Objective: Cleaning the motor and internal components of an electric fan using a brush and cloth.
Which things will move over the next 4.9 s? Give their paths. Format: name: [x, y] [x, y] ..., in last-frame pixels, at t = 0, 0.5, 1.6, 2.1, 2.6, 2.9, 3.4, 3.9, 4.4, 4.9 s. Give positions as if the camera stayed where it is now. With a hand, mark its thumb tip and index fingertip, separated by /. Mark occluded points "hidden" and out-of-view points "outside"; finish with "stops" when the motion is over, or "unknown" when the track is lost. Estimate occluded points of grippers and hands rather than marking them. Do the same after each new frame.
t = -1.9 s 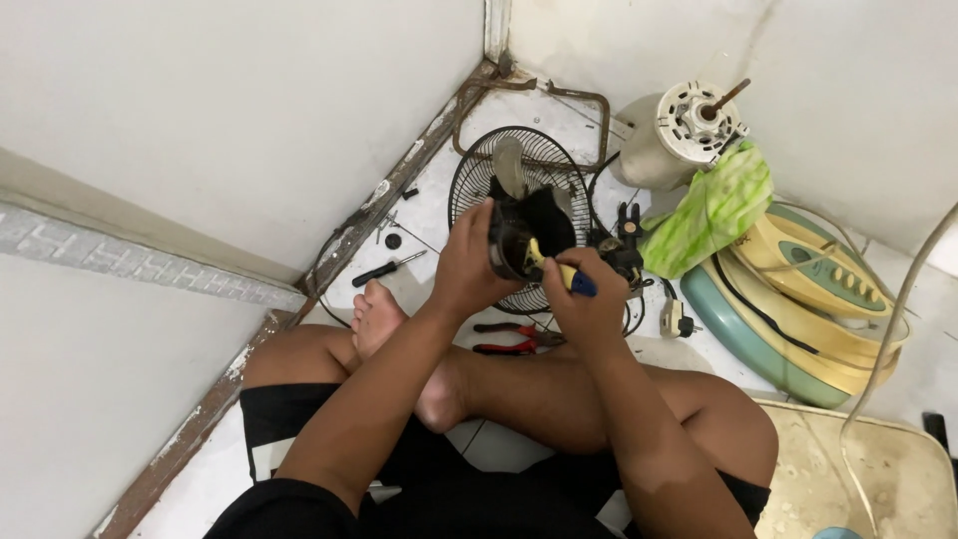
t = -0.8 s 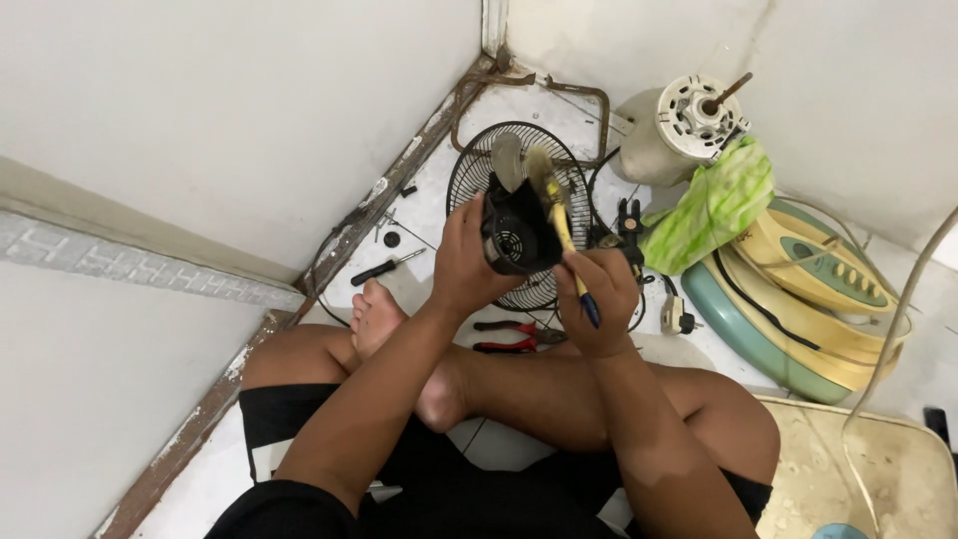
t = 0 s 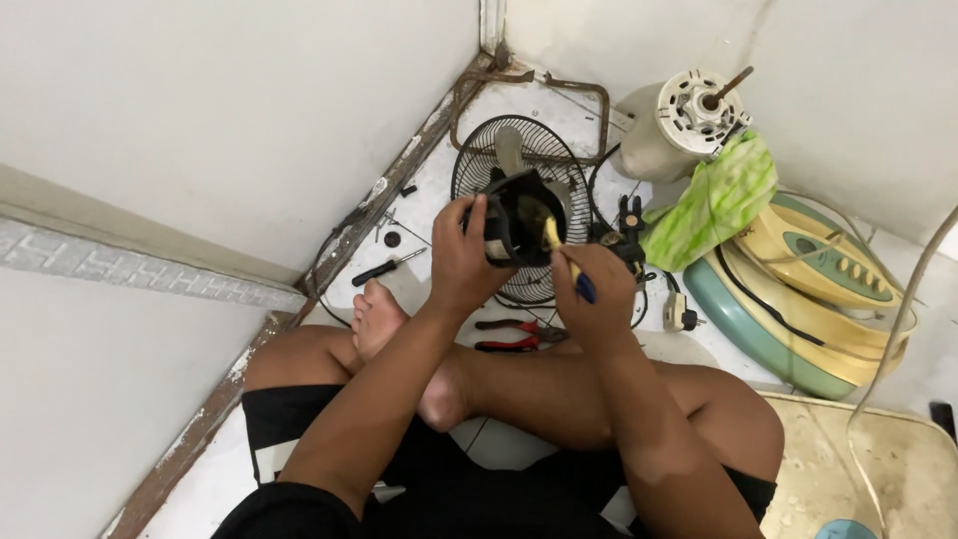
black plastic motor cover: [521, 219] [519, 222] [523, 234] [525, 239] [527, 238] [529, 241] [534, 245] [537, 243] stops
yellow paintbrush with blue tip: [555, 244] [556, 241] [542, 243] [539, 255] [538, 263] [568, 251] [562, 241] [561, 243] [572, 252] [570, 252]
left hand: [524, 256]/[482, 196] [524, 253]/[485, 196] [530, 273]/[473, 196] [531, 278]/[475, 197] [530, 285]/[480, 194] [537, 286]/[485, 195] [535, 288]/[491, 198] [534, 285]/[492, 207] [533, 283]/[509, 211] [530, 283]/[522, 223]
right hand: [556, 254]/[559, 250] [556, 258]/[562, 249] [550, 269]/[559, 249] [549, 271]/[553, 256] [541, 277]/[548, 265] [588, 263]/[590, 253] [566, 256]/[573, 251] [558, 255]/[568, 244] [587, 247]/[586, 246] [586, 244]/[583, 246]

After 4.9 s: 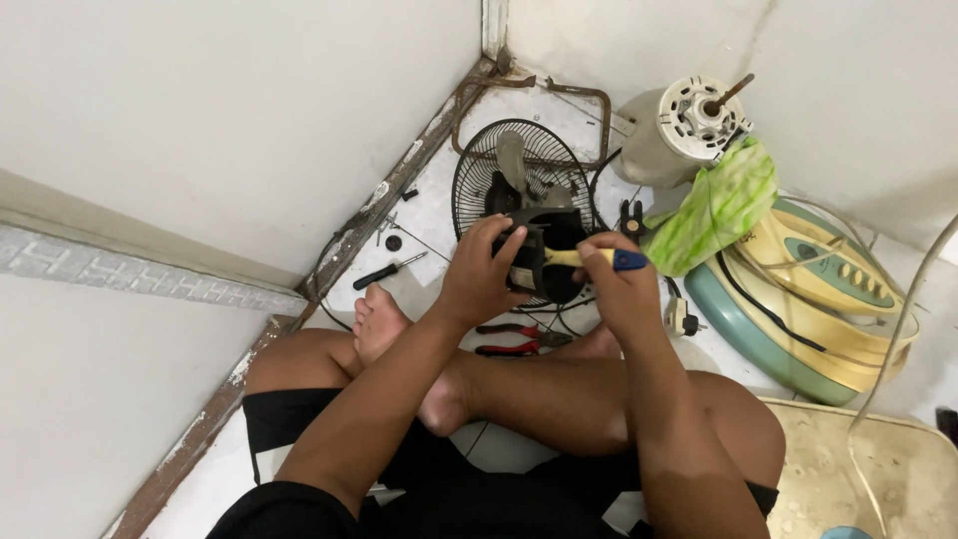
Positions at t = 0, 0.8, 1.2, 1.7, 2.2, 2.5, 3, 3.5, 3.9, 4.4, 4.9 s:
black plastic motor cover: [540, 255] [552, 263] [556, 267] [538, 254] [534, 250] [534, 248] [536, 250] [537, 250] [537, 253] stops
yellow paintbrush with blue tip: [569, 258] [607, 261] [591, 271] [564, 271] [562, 268] [614, 241] [615, 251] [577, 263] [577, 254] [584, 245] [599, 245]
left hand: [530, 289]/[521, 229] [533, 298]/[538, 239] [539, 300]/[540, 241] [530, 292]/[520, 228] [526, 288]/[519, 225] [528, 285]/[514, 219] [530, 288]/[516, 222] stops
right hand: [585, 250]/[581, 251] [629, 242]/[623, 245] [601, 260]/[599, 263] [571, 264]/[570, 266] [571, 262]/[569, 263] [642, 232]/[639, 235] [639, 235]/[636, 236] [590, 249]/[587, 257] [587, 248]/[582, 250] [600, 235]/[595, 242] [624, 231]/[620, 237]

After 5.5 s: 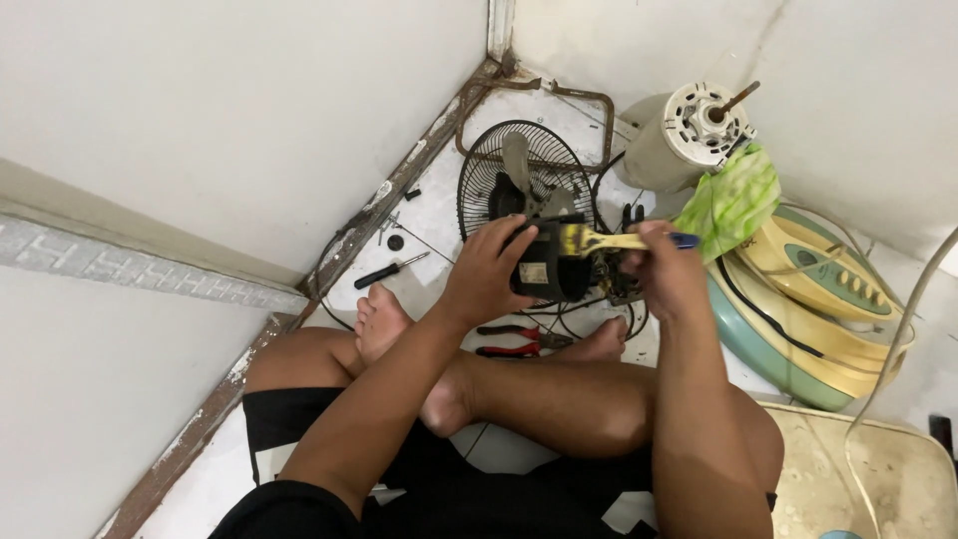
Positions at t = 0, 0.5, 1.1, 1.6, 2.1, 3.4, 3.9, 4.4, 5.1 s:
black plastic motor cover: [548, 259] [543, 254] [543, 252] [542, 251] [549, 260] [533, 246] [537, 249] [539, 244] [541, 264]
yellow paintbrush with blue tip: [614, 241] [619, 243] [607, 239] [633, 257] [612, 262] [565, 250] [572, 244] [584, 250] [600, 252]
left hand: [537, 294]/[534, 228] [535, 293]/[527, 222] [536, 289]/[522, 218] [539, 295]/[523, 221] [536, 298]/[530, 226] [536, 284]/[519, 221] [537, 287]/[521, 223] [541, 288]/[511, 216] [539, 317]/[507, 234]
right hand: [644, 225]/[639, 231] [650, 227]/[646, 234] [635, 228]/[629, 235] [671, 233]/[667, 238] [633, 241]/[632, 245] [564, 263]/[570, 245] [582, 251]/[583, 242] [599, 246]/[596, 243] [629, 232]/[607, 241]

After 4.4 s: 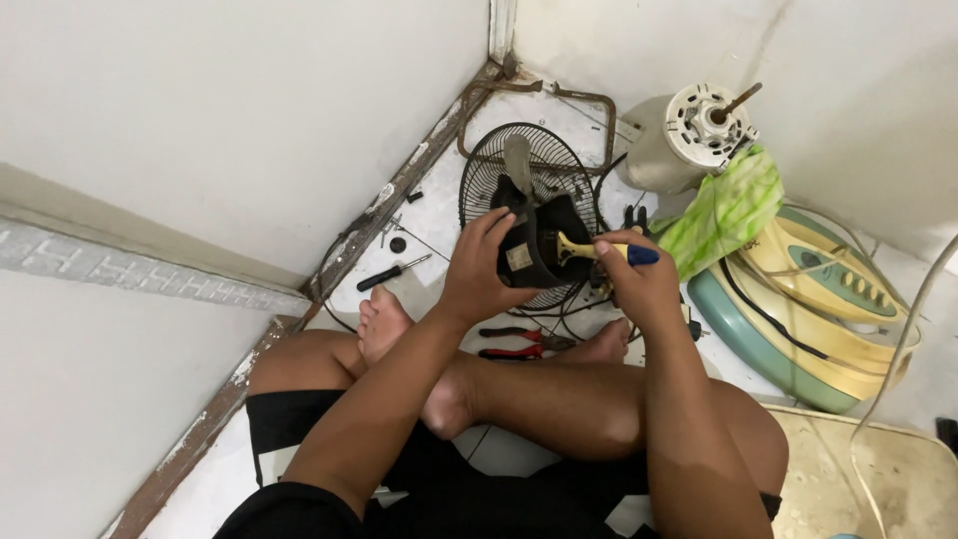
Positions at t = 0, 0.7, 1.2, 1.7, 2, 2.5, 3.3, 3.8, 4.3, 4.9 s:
black plastic motor cover: [540, 244] [542, 264] [536, 250] [529, 266] [522, 258] [514, 253] [526, 266] [551, 263] [525, 231] [527, 237]
yellow paintbrush with blue tip: [585, 250] [601, 252] [597, 250] [591, 263] [583, 272] [563, 276] [591, 270] [617, 252] [668, 223] [635, 251]
left hand: [542, 288]/[512, 215] [540, 317]/[508, 233] [531, 293]/[498, 223] [513, 292]/[499, 212] [494, 266]/[494, 210] [470, 252]/[483, 210] [508, 278]/[496, 218] [542, 316]/[513, 224] [522, 276]/[484, 216] [524, 282]/[500, 219]
right hand: [600, 246]/[597, 243] [630, 232]/[608, 241] [622, 234]/[605, 240] [593, 267]/[584, 247] [591, 280]/[584, 267] [581, 279]/[569, 272] [615, 265]/[603, 261] [652, 248]/[639, 240] [682, 241]/[687, 225] [651, 250]/[644, 241]

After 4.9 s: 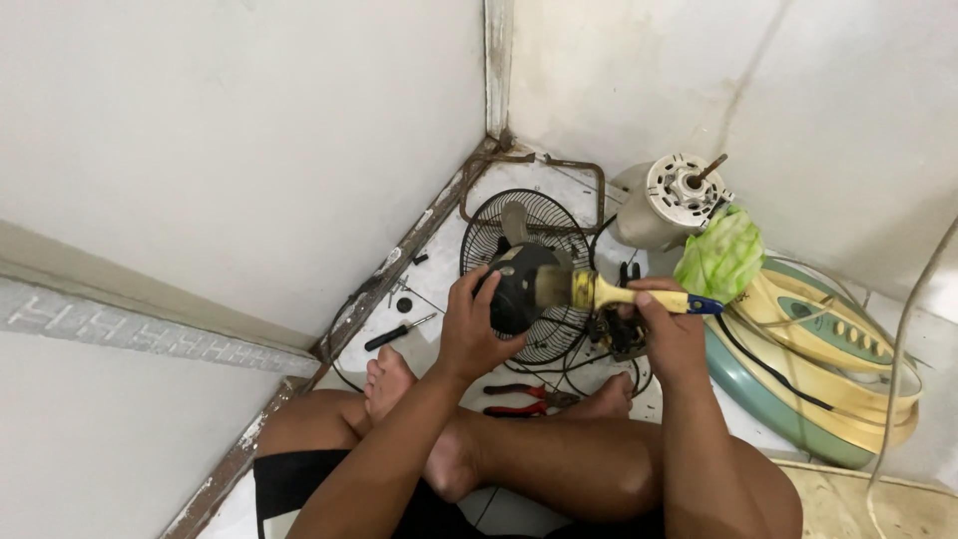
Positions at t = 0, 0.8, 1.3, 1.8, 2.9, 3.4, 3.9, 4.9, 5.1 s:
black plastic motor cover: [524, 287] [523, 294] [527, 298] [530, 298] [523, 289] [523, 285] [522, 283] [531, 291] [542, 304]
yellow paintbrush with blue tip: [626, 296] [618, 291] [610, 299] [596, 312] [593, 323] [564, 344] [596, 341] [618, 313] [630, 301]
left hand: [524, 330]/[497, 272] [523, 334]/[498, 279] [525, 343]/[503, 281] [523, 339]/[509, 279] [530, 331]/[489, 275] [527, 326]/[487, 275] [528, 322]/[492, 275] [527, 334]/[508, 283] [532, 347]/[525, 298]
right hand: [641, 295]/[634, 287] [634, 290]/[620, 278] [581, 303]/[589, 285] [567, 316]/[569, 294] [566, 307]/[568, 292] [533, 333]/[533, 313] [566, 322]/[568, 308] [581, 307]/[580, 288] [602, 285]/[603, 268]

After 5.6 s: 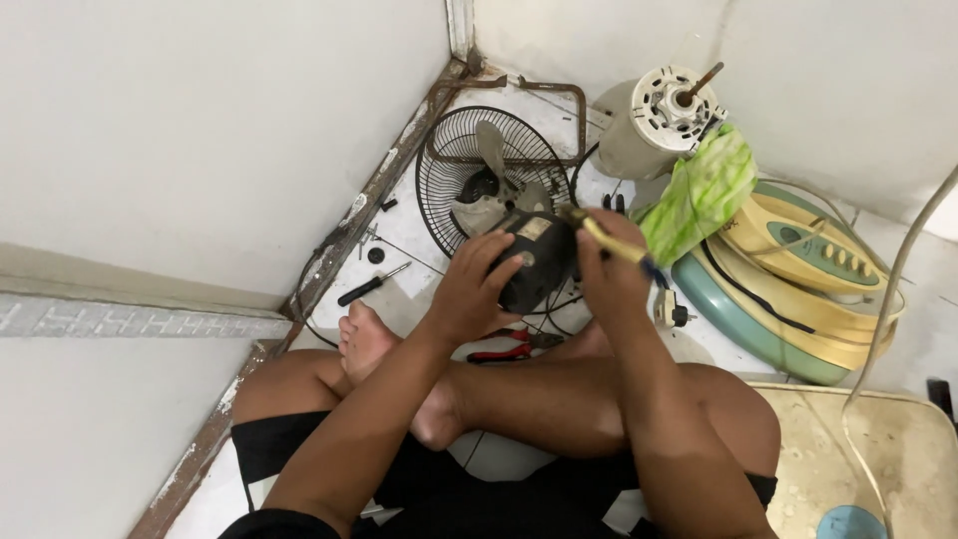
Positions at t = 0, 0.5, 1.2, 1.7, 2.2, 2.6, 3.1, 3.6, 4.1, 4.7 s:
black plastic motor cover: [533, 260] [522, 254] [507, 235] [503, 233] [514, 241] [504, 236] [497, 224] [502, 226] [506, 226] [489, 218]
yellow paintbrush with blue tip: [611, 243] [597, 261] [613, 262] [596, 266] [574, 293] [563, 295] [578, 278] [573, 289] [556, 302] [568, 287]
left hand: [522, 311]/[522, 259] [520, 294]/[508, 244] [518, 281]/[462, 212] [515, 277]/[455, 209] [518, 289]/[470, 210] [513, 281]/[454, 203] [508, 267]/[446, 199] [518, 269]/[454, 203] [519, 272]/[455, 205] [497, 257]/[438, 202]
right hand: [583, 234]/[588, 217] [565, 248]/[568, 232] [580, 240]/[585, 223] [569, 243]/[577, 226] [541, 270]/[551, 247] [537, 269]/[548, 242] [550, 255]/[558, 233] [537, 271]/[541, 247] [518, 291]/[521, 264] [531, 277]/[534, 250]

